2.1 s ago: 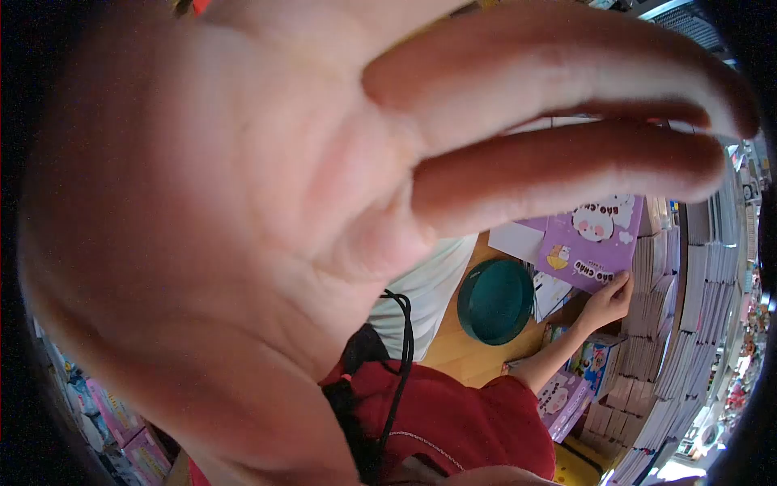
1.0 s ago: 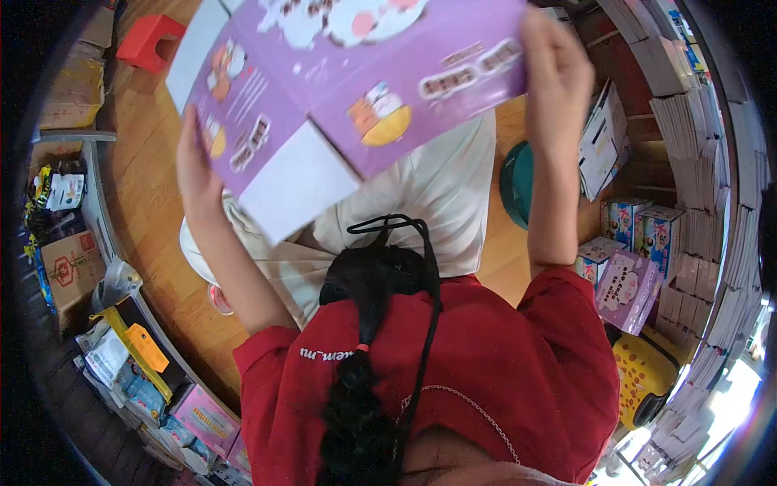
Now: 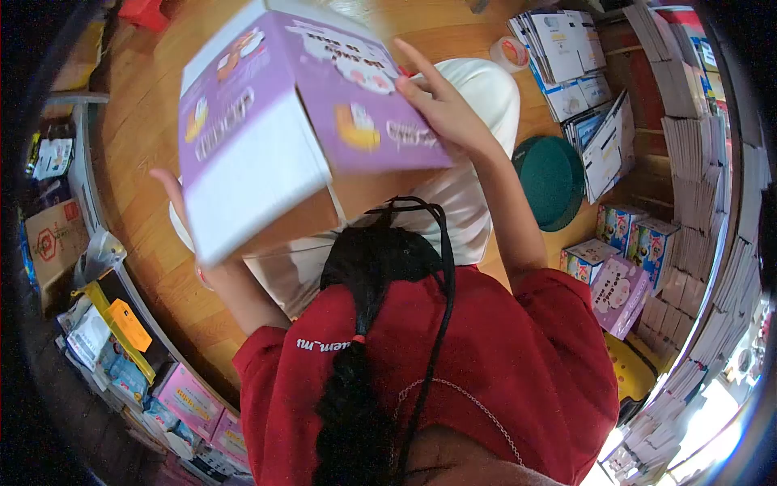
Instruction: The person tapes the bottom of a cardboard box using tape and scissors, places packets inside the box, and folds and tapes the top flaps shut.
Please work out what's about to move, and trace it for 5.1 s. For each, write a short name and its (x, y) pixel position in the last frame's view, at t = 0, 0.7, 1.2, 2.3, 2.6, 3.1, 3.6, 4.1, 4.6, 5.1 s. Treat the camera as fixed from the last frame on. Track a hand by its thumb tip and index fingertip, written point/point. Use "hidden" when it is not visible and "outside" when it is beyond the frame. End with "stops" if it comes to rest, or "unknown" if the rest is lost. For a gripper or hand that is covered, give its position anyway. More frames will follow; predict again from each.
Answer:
purple printed cardboard box: (310, 122) (280, 109) (294, 79) (296, 76) (314, 56) (334, 37) (304, 51) (277, 92) (284, 86) (283, 64)
left hand: (159, 169)/(203, 134) (248, 154)/(188, 118) (242, 110)/(224, 92) (307, 134)/(255, 86) (282, 138)/(254, 99) (312, 94)/(266, 53) (282, 87)/(269, 62) (212, 148)/(203, 99) (217, 99)/(219, 77) (220, 80)/(203, 47)
right hand: (399, 83)/(393, 61) (379, 84)/(352, 124) (401, 58)/(381, 66) (424, 60)/(419, 53) (416, 48)/(405, 44) (388, 93)/(384, 61) (347, 76)/(361, 26) outside/(365, 11) (345, 49)/(344, 36) (347, 34)/(338, 21)

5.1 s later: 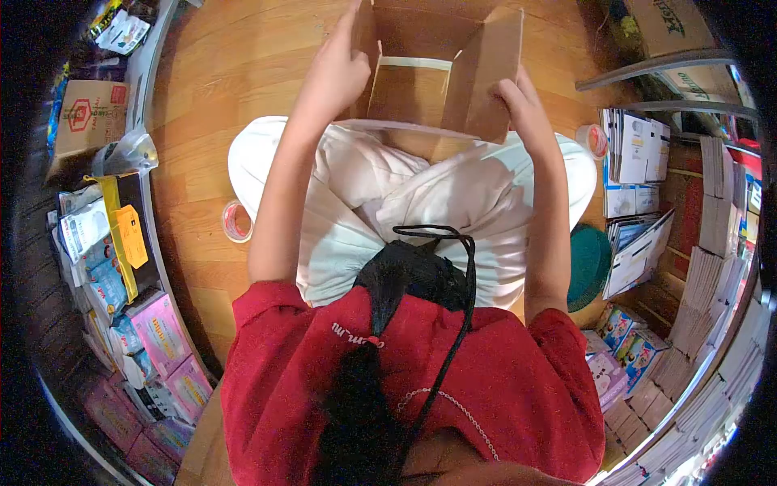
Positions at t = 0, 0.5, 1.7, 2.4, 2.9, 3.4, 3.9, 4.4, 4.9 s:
purple printed cardboard box: (427, 70) (422, 62) (427, 67) (409, 67) (420, 70) (402, 76) (357, 86) (354, 89) (349, 89)
clear tape roll with red core: (239, 221) (239, 221) (239, 221) (239, 221) (239, 221) (239, 221) (239, 221) (237, 221) (223, 217)
left hand: (359, 49)/(354, 7) (342, 28)/outside (386, 84)/(411, 33) (335, 42)/(334, 8) (389, 80)/(405, 55) (379, 86)/(391, 59) (257, 129)/(247, 110) (251, 209)/(238, 200) (211, 230)/(207, 226)
right hand: (499, 78)/(491, 58) (507, 75)/(497, 70) (519, 54)/(498, 32) unknown

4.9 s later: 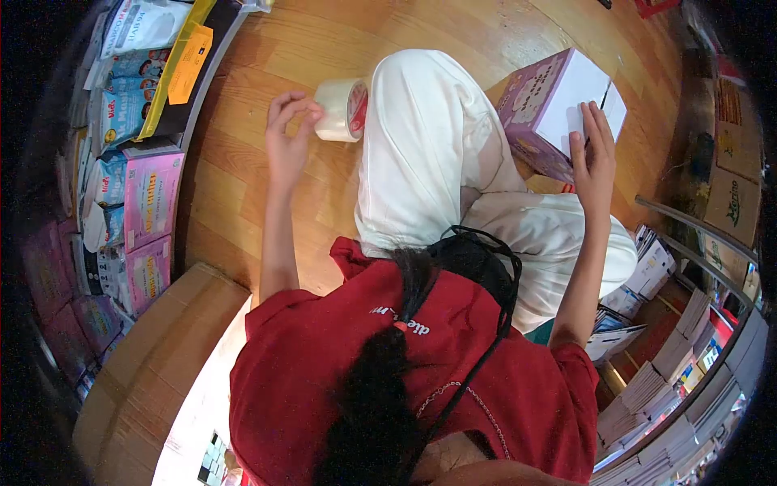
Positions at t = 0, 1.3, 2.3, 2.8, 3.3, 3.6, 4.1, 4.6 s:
purple printed cardboard box: (561, 112) (559, 115) (564, 137) (565, 138) (571, 147) stops
clear tape roll with red core: (341, 111) (606, 264) (611, 264) (617, 270) (641, 254) (648, 256) (632, 255) (629, 255)
left hand: (320, 114)/(317, 108) (521, 112)/(582, 118) (571, 205)/(588, 186) (571, 192)/(600, 172) (606, 190)/(610, 172) (625, 201)/(599, 216) (620, 218)/(604, 224) (602, 163)/(584, 160)
right hand: (578, 133)/(584, 106) (634, 279)/(618, 242) (621, 285)/(621, 258) (626, 293)/(629, 267) (643, 277)/(660, 244) (647, 288)/(669, 248) (625, 278)/(662, 252) (619, 284)/(651, 254)

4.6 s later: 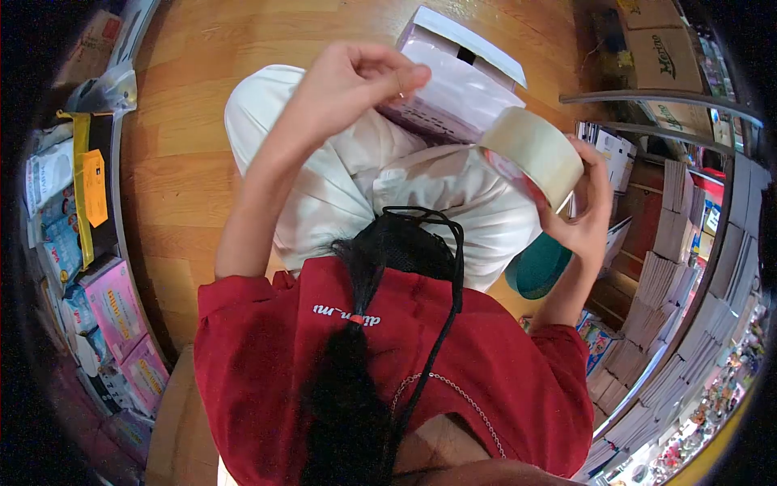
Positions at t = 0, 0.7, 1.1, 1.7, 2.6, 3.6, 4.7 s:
purple printed cardboard box: (453, 79) (453, 79) (453, 79) (445, 87) (454, 89) (454, 91) (436, 88)
clear tape roll with red core: (532, 158) (462, 24) (435, 12) (426, 13) (444, 15) outside outside
left hand: (426, 77)/(413, 86) (364, 26)/(366, 44) (364, 26)/(370, 44) (398, 43)/(398, 59) (408, 40)/(406, 47) (427, 65)/(430, 32) (391, 67)/(412, 1)
right hand: (542, 195)/(564, 143) (465, 3)/outside outside outside outside outside outside

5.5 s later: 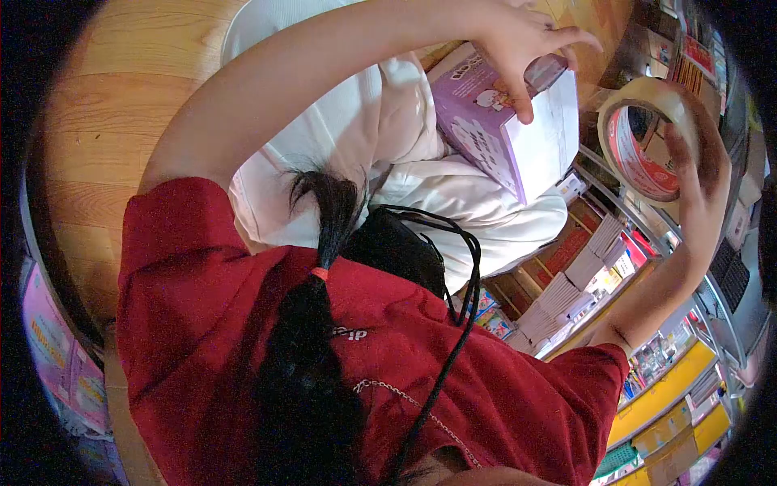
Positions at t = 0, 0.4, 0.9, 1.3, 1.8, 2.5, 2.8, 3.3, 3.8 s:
clear tape roll with red core: (648, 141) (661, 146) (638, 135) (625, 130) (619, 141) (611, 148) (595, 153) (580, 149) (582, 143)
left hand: (515, 111)/(592, 36) (515, 111)/(590, 39) (519, 112)/(592, 46) (518, 113)/(586, 42) (519, 114)/(571, 55) (517, 113)/(561, 74) (518, 115)/(564, 74) (524, 115)/(543, 73) (547, 80)/(536, 47)
right hand: (672, 129)/(679, 98) (681, 136)/(684, 107) (664, 122)/(671, 91) (637, 112)/(644, 85) (634, 124)/(641, 99) (628, 136)/(637, 112) (604, 146)/(618, 116) (589, 153)/(580, 103) (579, 130)/(563, 99)

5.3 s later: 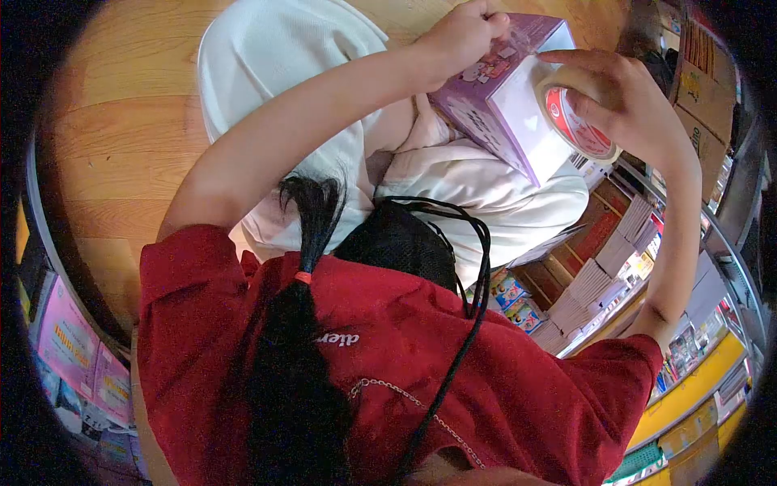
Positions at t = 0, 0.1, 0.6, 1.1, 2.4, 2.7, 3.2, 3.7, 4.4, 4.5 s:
purple printed cardboard box: (510, 91) (510, 92) (510, 94) (548, 122) (539, 114) (540, 115) (540, 117) (533, 101) (541, 103) (536, 98)
clear tape roll with red core: (579, 113) (579, 114) (587, 118) (590, 118) (613, 204) (599, 199) (589, 193) (582, 183) (568, 165) (569, 166)
left hand: (502, 14)/(505, 31) (503, 17)/(505, 32) (503, 40)/(479, 42) (557, 77)/(584, 51) (561, 56)/(524, 39) (564, 56)/(527, 38) (563, 53)/(521, 40) (565, 40)/(523, 19) (584, 56)/(536, 34) (585, 49)/(535, 24)
right hand: (585, 102)/(562, 64) (582, 102)/(562, 66) (583, 102)/(588, 34) (661, 140)/(632, 108) (638, 199)/(618, 194) (619, 198)/(606, 185) (604, 187)/(596, 181) (592, 175)/(589, 172) (576, 152)/(574, 154) (577, 152)/(573, 153)

